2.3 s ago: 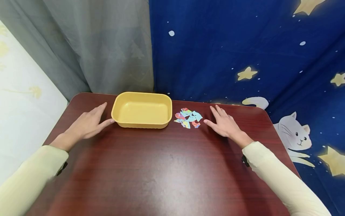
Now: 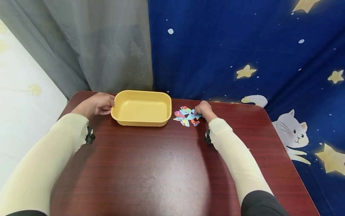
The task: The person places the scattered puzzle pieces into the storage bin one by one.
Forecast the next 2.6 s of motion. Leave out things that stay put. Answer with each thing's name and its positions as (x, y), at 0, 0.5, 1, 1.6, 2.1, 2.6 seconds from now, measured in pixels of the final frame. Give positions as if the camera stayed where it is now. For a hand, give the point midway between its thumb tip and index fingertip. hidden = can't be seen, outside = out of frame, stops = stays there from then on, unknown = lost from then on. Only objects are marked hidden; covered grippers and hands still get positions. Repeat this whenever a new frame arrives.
light blue puzzle piece: (197, 114) (197, 114) (196, 112) (192, 105) (185, 104) (177, 99)
right hand: (194, 112) (195, 111) (194, 108) (191, 103) (184, 100) (176, 96)

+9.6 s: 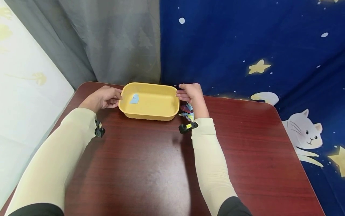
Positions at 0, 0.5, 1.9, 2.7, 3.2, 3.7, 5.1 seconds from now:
red, yellow and green puzzle piece: (190, 107) (190, 107) (190, 107) (191, 105) (193, 102) (195, 99) (179, 89)
right hand: (177, 86) (186, 93) (194, 103) (192, 106) (192, 101) (192, 97) (177, 88)

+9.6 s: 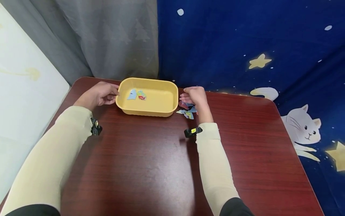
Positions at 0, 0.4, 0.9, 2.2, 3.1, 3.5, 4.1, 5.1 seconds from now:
blue and yellow puzzle piece: (187, 114) (187, 114) (187, 114) (188, 113) (189, 115) (191, 109) (193, 101) (189, 85)
right hand: (181, 90) (182, 97) (185, 106) (186, 115) (187, 113) (188, 107) (192, 98) (189, 85)

